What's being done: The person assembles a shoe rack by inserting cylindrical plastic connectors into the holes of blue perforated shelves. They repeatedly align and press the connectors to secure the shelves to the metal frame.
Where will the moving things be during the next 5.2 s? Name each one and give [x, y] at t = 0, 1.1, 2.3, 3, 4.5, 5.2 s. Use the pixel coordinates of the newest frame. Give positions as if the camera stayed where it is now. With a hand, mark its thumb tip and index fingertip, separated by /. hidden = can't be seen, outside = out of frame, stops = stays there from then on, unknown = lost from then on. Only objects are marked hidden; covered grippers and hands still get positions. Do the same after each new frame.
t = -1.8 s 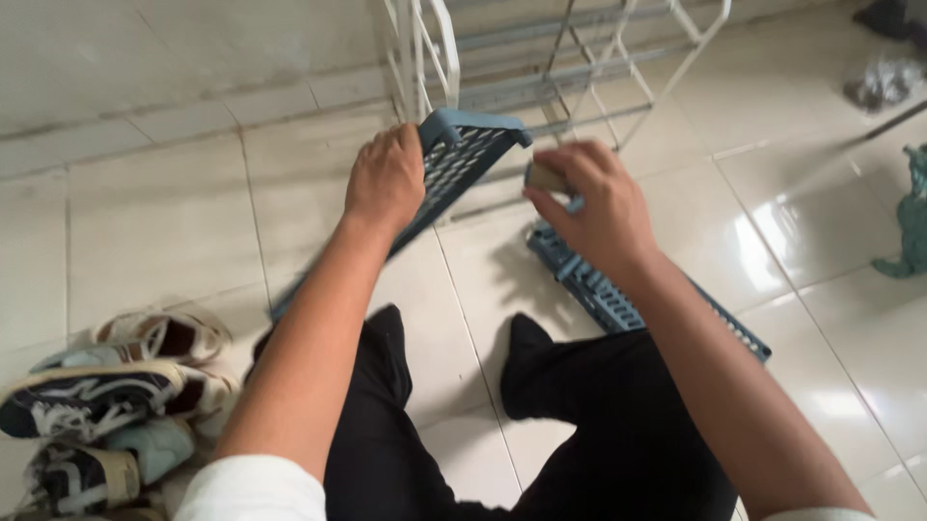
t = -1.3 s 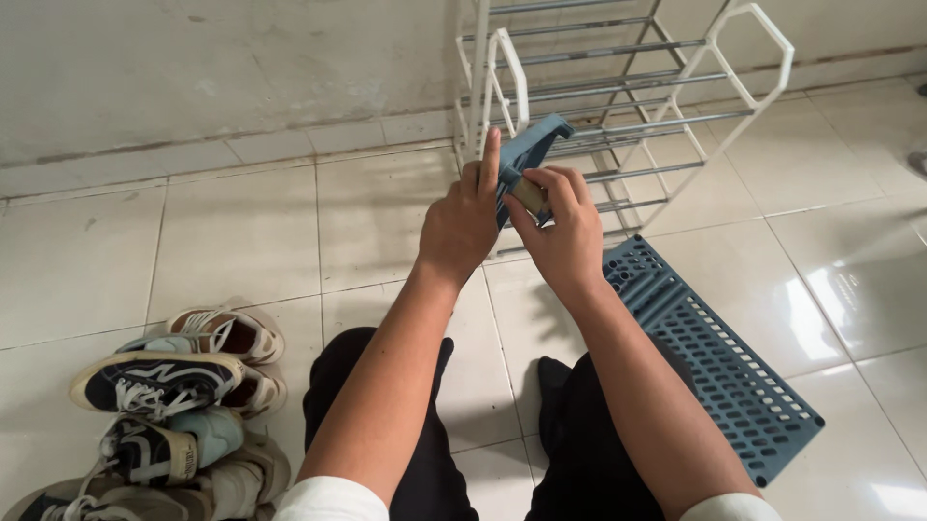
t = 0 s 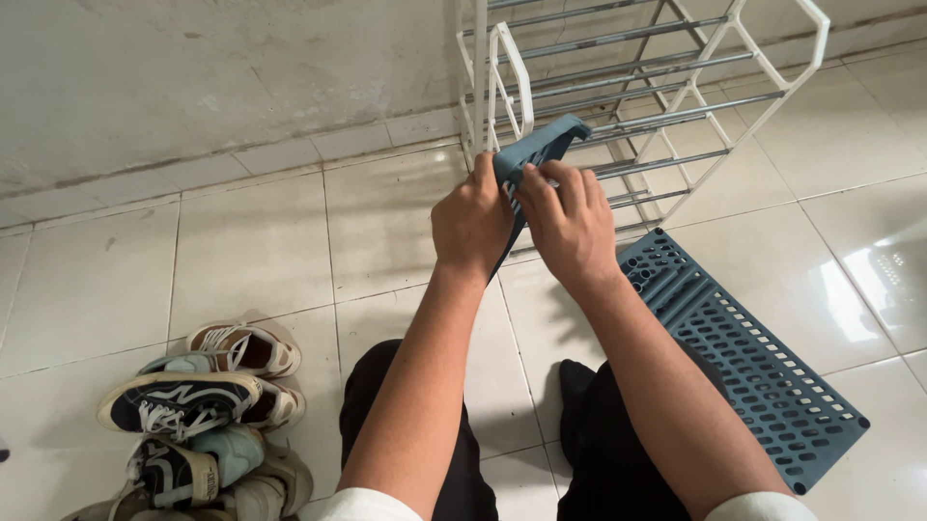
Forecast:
blue perforated plastic shelf: [521, 177] [450, 258] [450, 271] [452, 258] [426, 219] [435, 230]
tan cylindrical connector foot: [533, 188] [555, 206] [565, 226] hidden [505, 228] [507, 222]
left hand: [502, 185]/[490, 163] [516, 194]/[519, 186] [524, 207]/[525, 207] [519, 192]/[517, 193] [491, 195]/[499, 198] [471, 263]/[477, 176]
right hand: [521, 192]/[529, 167] [547, 219]/[571, 206] [551, 247]/[561, 247] [556, 202]/[571, 200] [501, 223]/[516, 223] [500, 232]/[512, 219]

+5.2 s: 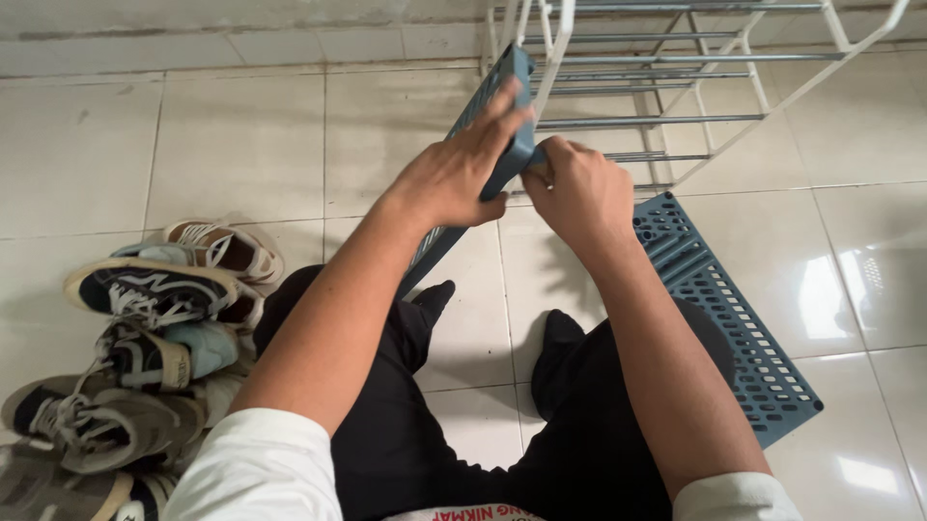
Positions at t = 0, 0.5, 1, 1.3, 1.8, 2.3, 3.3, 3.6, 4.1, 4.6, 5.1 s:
blue perforated plastic shelf: [466, 162] [449, 187] [426, 192] [447, 175] [429, 194] [421, 163] [411, 194] [432, 135] [418, 194] [443, 173] [441, 199]
tan cylindrical connector foot: [542, 166] [545, 155] [543, 147] [552, 144] [555, 150] [545, 150] [554, 168] [563, 151] [553, 168] [538, 142] [573, 177]
left hand: [495, 204]/[521, 111] [493, 173]/[502, 133] [485, 153]/[486, 126] [499, 155]/[501, 113] [496, 163]/[504, 124] [489, 139]/[493, 105] [501, 141]/[507, 117] [509, 118]/[512, 87] [508, 156]/[516, 123] [503, 137]/[503, 98] [528, 171]/[533, 136]
right hand: [533, 176]/[548, 165] [538, 159]/[553, 168] [522, 157]/[548, 142] [543, 151]/[562, 153] [522, 162]/[557, 174] [527, 151]/[556, 149] [526, 193]/[551, 208] [548, 149]/[571, 143] [535, 191]/[548, 201] [538, 139]/[558, 138] [544, 201]/[564, 211]

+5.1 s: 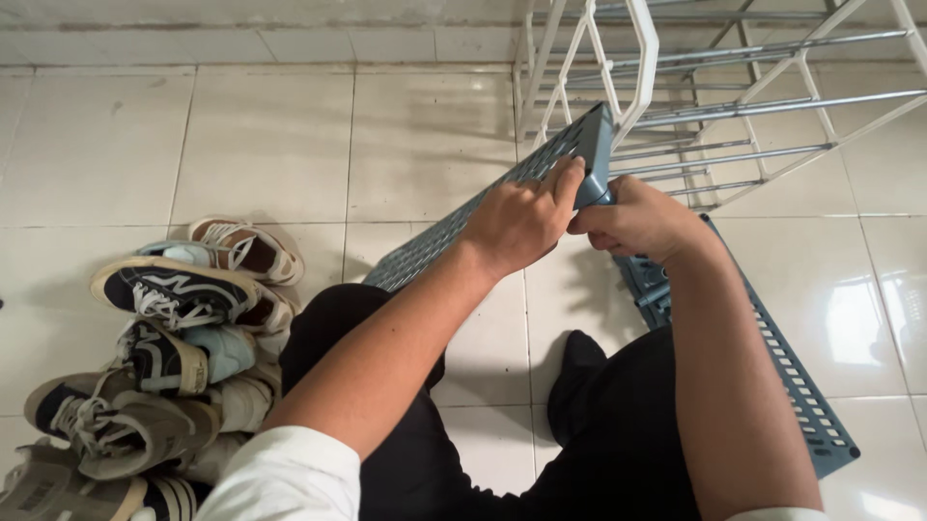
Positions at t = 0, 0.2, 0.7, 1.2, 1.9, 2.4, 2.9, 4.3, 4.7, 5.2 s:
blue perforated plastic shelf: [471, 217] [463, 211] [456, 206] [450, 181] [446, 199] [456, 216] [450, 193] [468, 210] [445, 211] [451, 218]
tan cylindrical connector foot: [607, 201] [590, 182] [588, 170] [556, 148] [566, 165] [579, 167] hidden [560, 192] [556, 183] [551, 172]
left hand: [561, 193]/[569, 159] [541, 169]/[550, 135] [545, 164]/[545, 135] [517, 142]/[515, 103] [516, 151]/[519, 117] [535, 159]/[533, 139] [512, 157]/[512, 122] [513, 191]/[521, 157] [508, 154]/[505, 138] [519, 171]/[519, 159]
right hand: [576, 224]/[595, 235] [568, 178]/[592, 177] [566, 176]/[586, 178] [548, 173]/[567, 148] [545, 176]/[575, 162] [557, 181]/[579, 188] [547, 165]/[566, 163] [538, 218]/[555, 226] [546, 166]/[558, 148] [546, 179]/[563, 189]

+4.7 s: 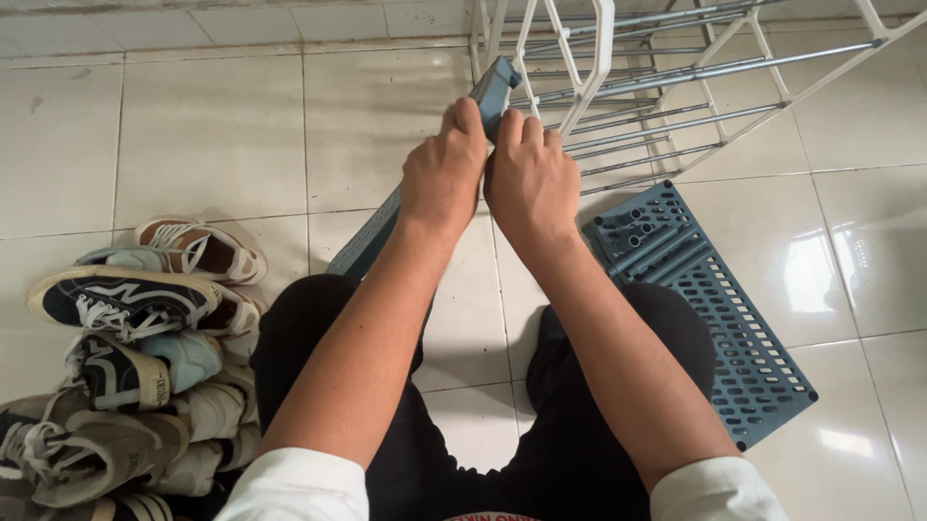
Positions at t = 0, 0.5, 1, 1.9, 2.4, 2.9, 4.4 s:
blue perforated plastic shelf: [406, 200] [411, 208] [408, 202] [409, 210] [398, 229] [388, 214] [402, 232]
tan cylindrical connector foot: [518, 164] [513, 153] [510, 143] [529, 148] [513, 134] [498, 114] hidden
left hand: [466, 136]/[461, 119] [479, 153]/[477, 141] [470, 129]/[466, 120] [480, 141]/[477, 124] [481, 144]/[479, 124] [468, 134]/[463, 110] [471, 160]/[468, 154]
right hand: [506, 147]/[517, 128] [508, 160]/[526, 169] [506, 143]/[525, 140] [501, 144]/[534, 141] [503, 138]/[488, 91] [486, 116]/[488, 85] [495, 169]/[518, 176]

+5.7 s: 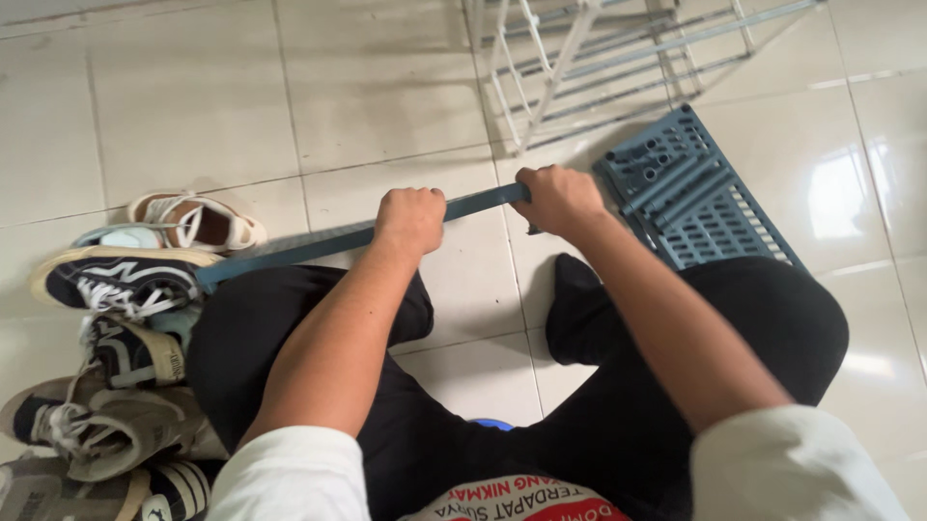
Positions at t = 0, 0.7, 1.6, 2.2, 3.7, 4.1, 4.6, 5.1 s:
blue perforated plastic shelf: [362, 239] [382, 224] [419, 213] [412, 213] [371, 158] [360, 164] [306, 98] [309, 78]
tan cylindrical connector foot: [532, 223] [547, 222] [573, 218] [578, 196] [548, 287] [489, 239] [388, 158] [343, 187]
blue cylindrical plastic connector: [626, 177] [626, 177] [646, 169] [609, 170] [549, 202] [543, 169] [457, 72] [428, 33]
left hand: [423, 225]/[425, 213] [417, 223]/[422, 209] [465, 222]/[455, 209] [457, 202]/[458, 191] [268, 77]/[154, 12] [271, 78]/[217, 85] [272, 32]/[217, 10] [279, 18]/[282, 12]
right hand: [518, 205]/[527, 192] [576, 204]/[563, 183] [640, 183]/[655, 161] [608, 169]/[625, 165] [528, 209]/[536, 205] [519, 165]/[525, 162] [457, 100]/[434, 31] [428, 50]/outside

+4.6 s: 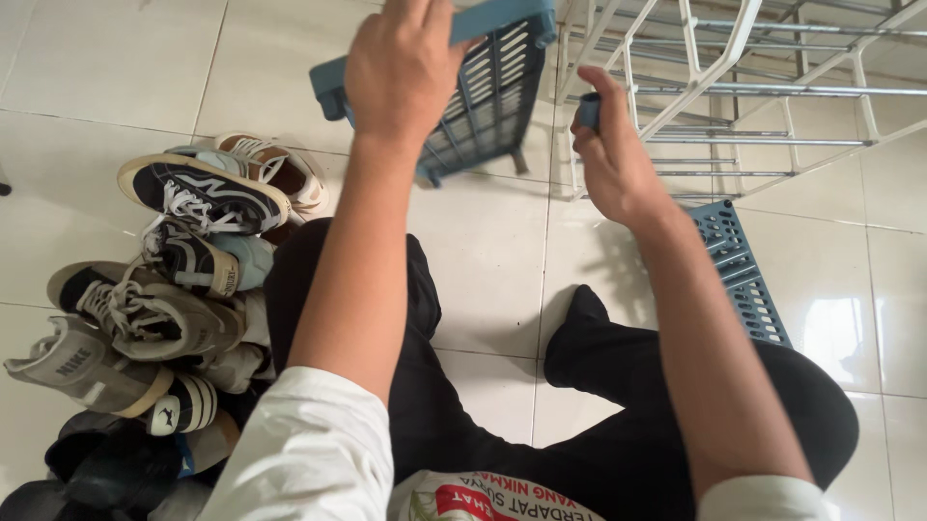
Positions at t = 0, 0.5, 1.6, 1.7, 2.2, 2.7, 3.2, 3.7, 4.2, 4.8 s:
blue perforated plastic shelf: [475, 90] [490, 75] [517, 72] [505, 81] [486, 135] [497, 107] [488, 109] [481, 84] [483, 108] [479, 78]
tan cylindrical connector foot: [519, 161] [475, 171] hidden hidden hidden hidden hidden hidden hidden hidden
blue cylindrical plastic connector: [589, 113] [596, 75] [614, 56] [599, 65] [565, 83] [582, 96] [584, 119] [564, 86] [577, 122] [549, 83]
left hand: [473, 30]/outside [491, 23]/[497, 19] [536, 113]/[525, 26] [543, 121]/[521, 1] [525, 116]/[518, 48] [535, 108]/[539, 45] [543, 122]/[555, 81] [524, 89]/[516, 50] [534, 111]/[535, 68] [511, 86]/[511, 61]
right hand: [586, 135]/[588, 75] [596, 87]/[613, 23] [592, 71]/[617, 36] [583, 86]/[603, 46] [551, 106]/[572, 69] [584, 75]/[590, 79] [581, 134]/[603, 138] [561, 107]/[581, 82] [557, 146]/[577, 150] [543, 90]/[568, 87]

